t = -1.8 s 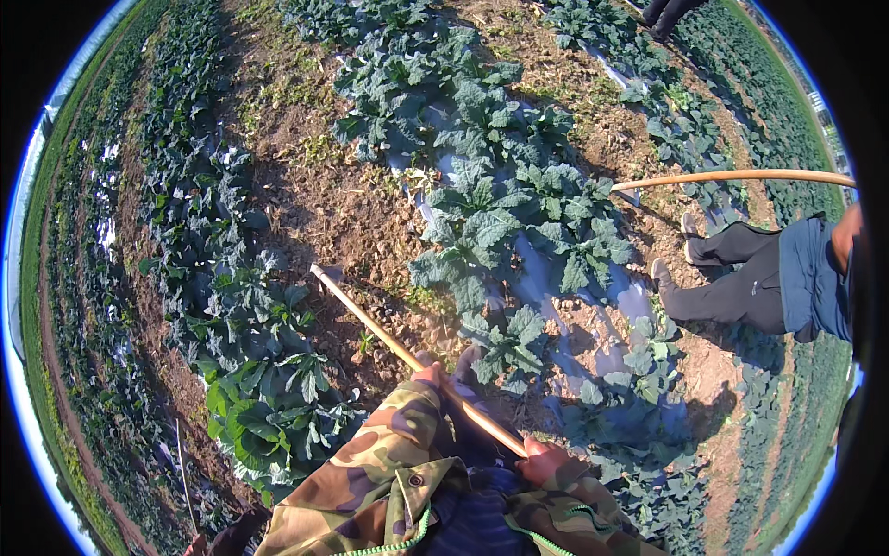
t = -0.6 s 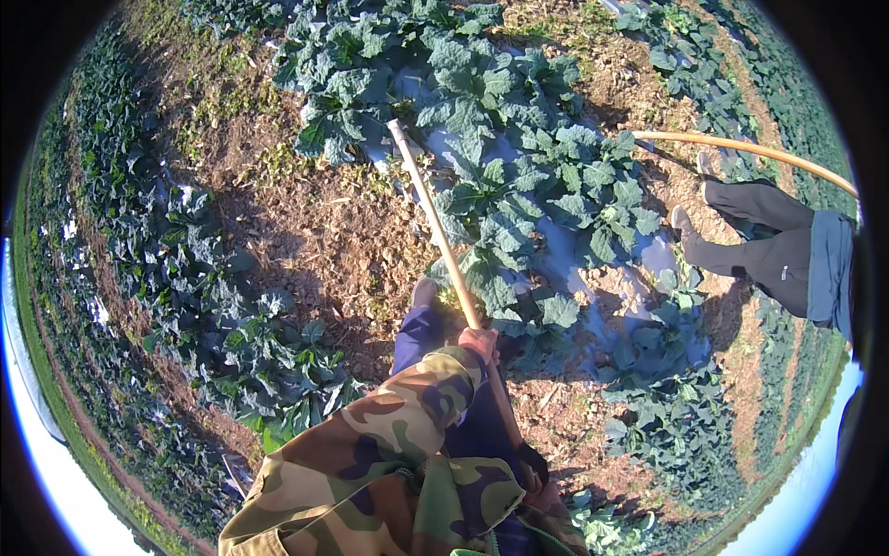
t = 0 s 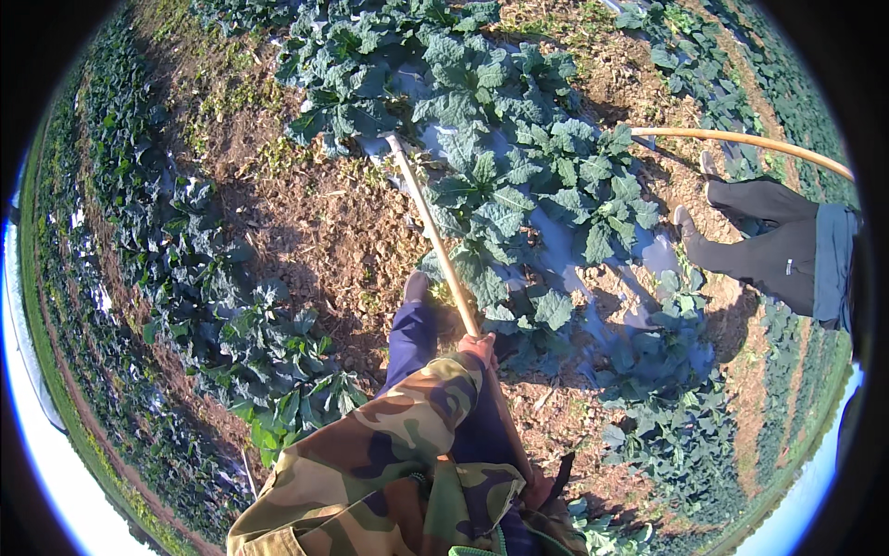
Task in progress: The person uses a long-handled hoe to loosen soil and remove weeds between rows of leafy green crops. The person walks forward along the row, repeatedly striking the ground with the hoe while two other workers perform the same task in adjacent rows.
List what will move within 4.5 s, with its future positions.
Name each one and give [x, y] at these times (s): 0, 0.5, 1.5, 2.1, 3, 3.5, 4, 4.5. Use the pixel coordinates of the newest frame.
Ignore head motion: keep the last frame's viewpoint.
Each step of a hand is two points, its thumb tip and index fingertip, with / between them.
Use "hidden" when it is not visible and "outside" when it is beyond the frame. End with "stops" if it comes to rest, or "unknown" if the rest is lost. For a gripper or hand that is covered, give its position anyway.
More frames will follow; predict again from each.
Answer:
long wooden-handled hoe: [454, 284] [456, 282] [462, 271] [459, 278] [443, 309] [458, 291] [453, 300] [463, 285]
left hand: [490, 328]/[485, 338] [495, 332]/[493, 346] [504, 331]/[499, 346] [493, 315]/[489, 325] [488, 359]/[484, 361] [502, 343]/[497, 355] [501, 359]/[496, 366] [502, 337]/[497, 346]
right hand: [516, 480]/[522, 472] [524, 480]/[530, 476] [519, 483]/[524, 476] [525, 480]/[533, 476] [531, 508]/[541, 502] [534, 501]/[540, 495] [541, 502]/[548, 495] [527, 493]/[536, 485]

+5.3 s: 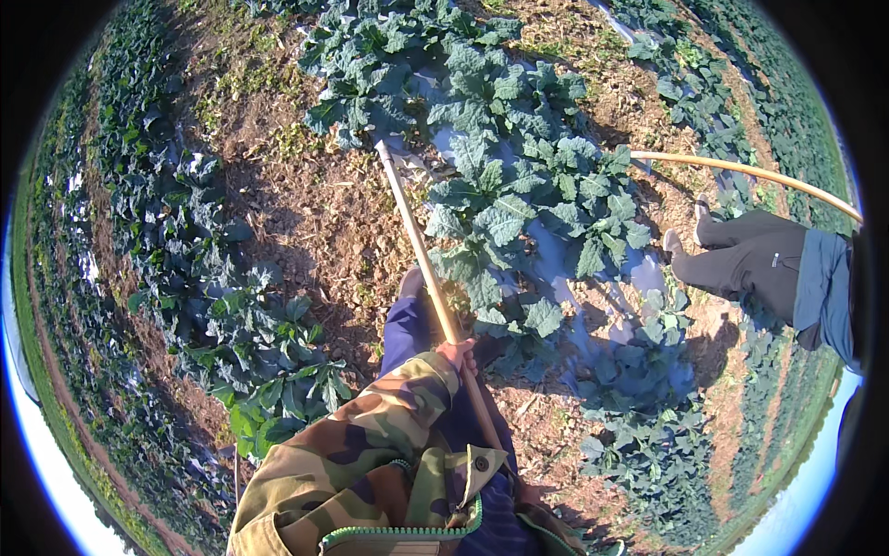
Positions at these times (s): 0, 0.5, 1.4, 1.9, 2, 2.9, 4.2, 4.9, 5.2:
long wooden-handled hoe: [438, 296] [424, 318] [397, 326] [411, 314] [422, 310] [444, 304] [486, 206] [457, 207] [461, 221]
left hand: [473, 340]/[468, 347] [464, 365]/[460, 370] [439, 370]/[441, 377] [461, 370]/[462, 374] [469, 364]/[468, 369] [489, 355]/[485, 359] [514, 252]/[506, 256] [487, 259]/[480, 270] [490, 263]/[482, 273]
right hand: [507, 489]/[517, 484] [512, 493]/[522, 489] [512, 480]/[521, 475] [523, 483]/[533, 478] [521, 482]/[531, 478] [533, 489]/[543, 483] [509, 407]/[516, 405] [484, 401]/[496, 397] [485, 414]/[495, 412]

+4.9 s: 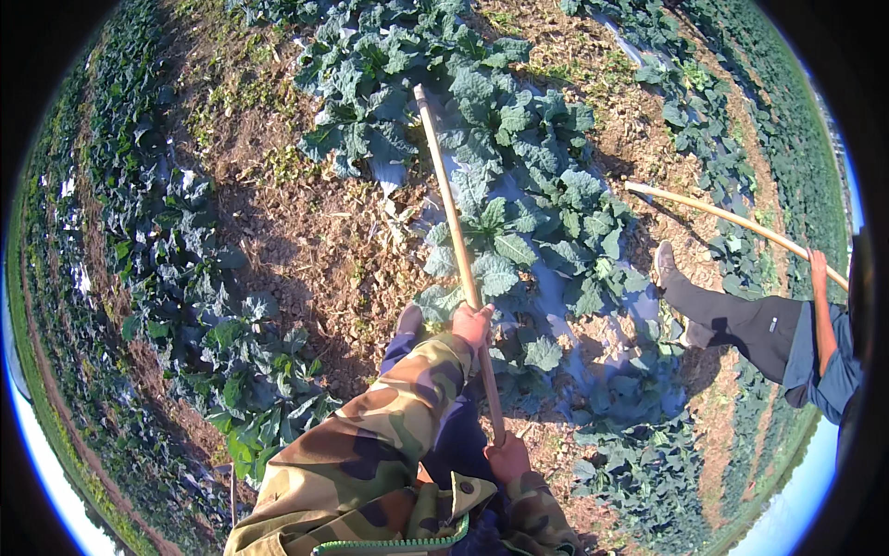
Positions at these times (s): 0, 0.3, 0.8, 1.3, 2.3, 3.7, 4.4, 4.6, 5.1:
long wooden-handled hoe: [463, 259] [467, 275] [468, 268] [474, 279] [485, 298] [432, 365] [495, 291] [496, 265] [461, 275]
left hand: [491, 313]/[485, 324] [495, 319]/[486, 328] [499, 316]/[492, 329] [504, 320]/[497, 335] [522, 353]/[509, 361] [484, 407]/[478, 416] [523, 337]/[516, 339] [521, 309]/[513, 316] [491, 313]/[488, 327]
right hand: [486, 452]/[497, 447] [486, 465]/[496, 462] [491, 468]/[504, 464] [496, 469]/[508, 466] [516, 493]/[523, 491] [540, 538]/[550, 534] [519, 481]/[529, 479] [510, 454]/[519, 453] [497, 445]/[510, 436]

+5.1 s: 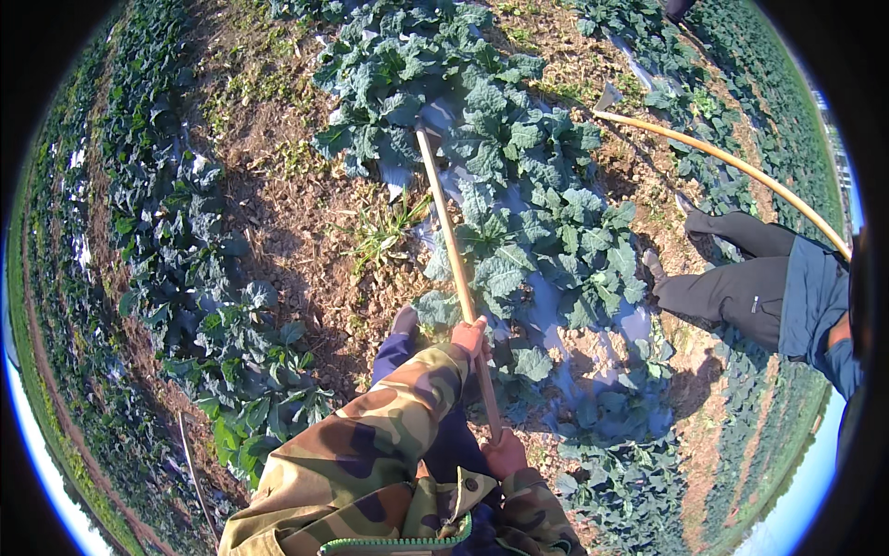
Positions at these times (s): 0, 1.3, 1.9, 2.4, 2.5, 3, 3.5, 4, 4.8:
long wooden-handled hoe: [460, 278] [473, 324] [458, 322] [460, 355] [457, 365] [411, 320] [432, 368] [434, 359] [470, 379]
left hand: [485, 317]/[482, 330] [492, 341]/[487, 351] [492, 349]/[489, 355] [487, 367]/[486, 372] [488, 385]/[487, 390] [445, 342]/[449, 357] [459, 383]/[462, 397] [460, 367]/[456, 376] [501, 387]/[500, 396]
right hand: [483, 446]/[496, 438] [506, 522]/[515, 518] [536, 498]/[546, 497] [558, 527]/[568, 526] [561, 529]/[570, 530] [499, 482]/[513, 477] [518, 533]/[531, 527] [518, 524]/[531, 518] [551, 522]/[565, 512]

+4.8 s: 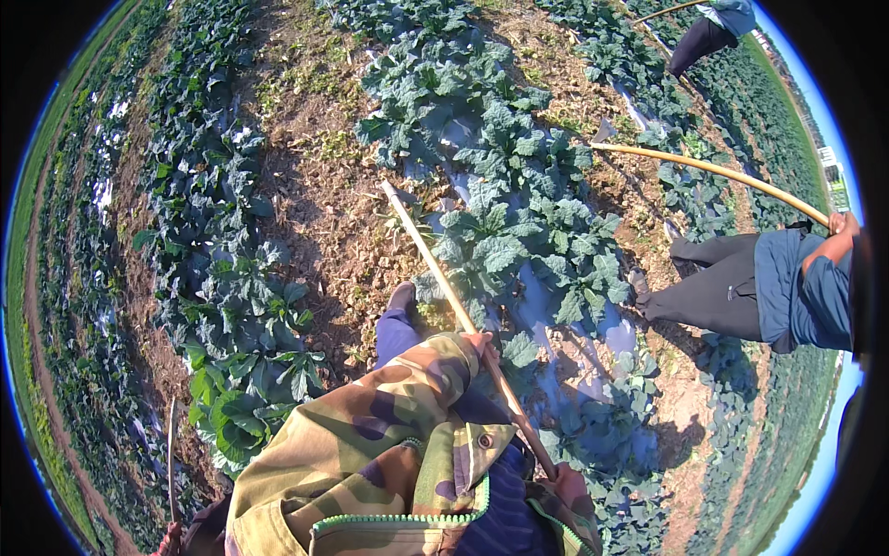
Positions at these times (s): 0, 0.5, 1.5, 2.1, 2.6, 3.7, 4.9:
long wooden-handled hoe: [464, 317] [479, 274] [472, 352] [480, 315] [483, 298] [412, 334] [385, 235]
left hand: [492, 336]/[490, 344] [507, 294]/[508, 302] [459, 329]/[460, 337] [489, 301]/[489, 309] [504, 304]/[503, 310] [441, 333]/[441, 342] [420, 259]/[416, 270]
right hand: [539, 482]/[553, 475] [546, 423]/[556, 417] [591, 467]/[598, 448] [598, 458]/[599, 440] [562, 428]/[567, 415] [560, 445]/[565, 433] [467, 409]/[481, 402]

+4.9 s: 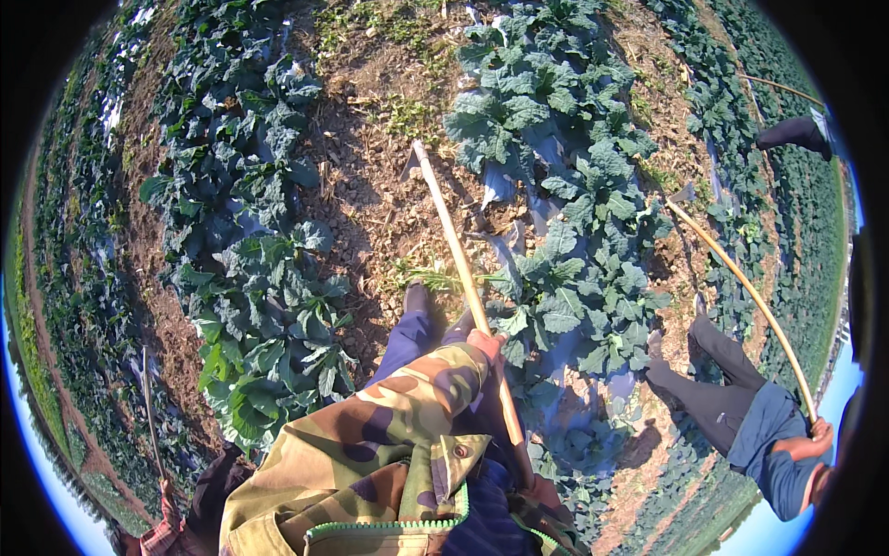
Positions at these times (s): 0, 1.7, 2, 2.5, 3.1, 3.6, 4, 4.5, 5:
long wooden-handled hoe: [472, 296] [474, 336] [472, 347] [468, 344] [471, 328] [432, 212] [415, 205] [418, 254] [415, 200]
left hand: [502, 335]/[496, 346] [503, 360]/[499, 365] [498, 363]/[497, 366] [498, 360]/[496, 364] [498, 347]/[496, 351] [461, 241]/[460, 250] [448, 242]/[444, 252] [447, 273]/[443, 282] [446, 232]/[443, 242]
right hand: [516, 493]/[524, 483] [561, 488]/[568, 485] [576, 484]/[581, 477] [578, 477]/[585, 469] [574, 472]/[582, 464] [509, 386]/[519, 385] [472, 367]/[484, 358] [518, 443]/[530, 438] [485, 388]/[492, 385]

